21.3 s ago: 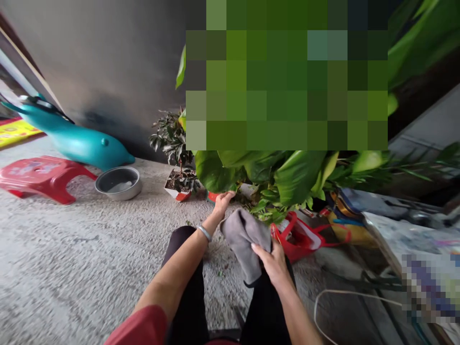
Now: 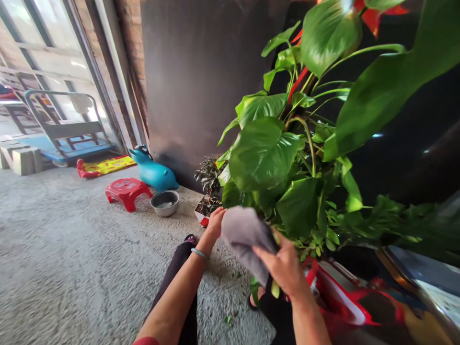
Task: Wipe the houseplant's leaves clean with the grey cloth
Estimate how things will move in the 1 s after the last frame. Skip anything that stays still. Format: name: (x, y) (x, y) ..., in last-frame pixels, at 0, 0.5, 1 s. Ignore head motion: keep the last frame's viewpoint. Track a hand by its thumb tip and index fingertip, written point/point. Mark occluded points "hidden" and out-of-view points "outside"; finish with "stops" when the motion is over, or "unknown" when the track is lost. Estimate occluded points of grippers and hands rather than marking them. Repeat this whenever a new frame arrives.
grey cloth: (248, 240) (249, 276) (241, 268)
right hand: (253, 238)/(254, 223) (255, 270)/(253, 257) (248, 267)/(248, 257)

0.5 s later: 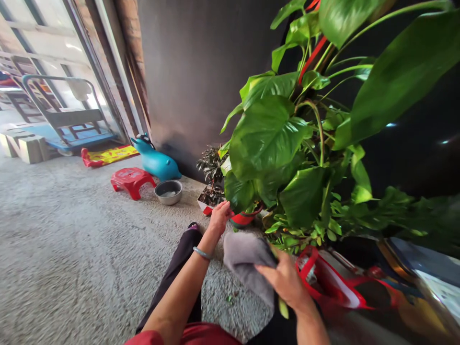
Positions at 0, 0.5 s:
grey cloth: (250, 263) (242, 255)

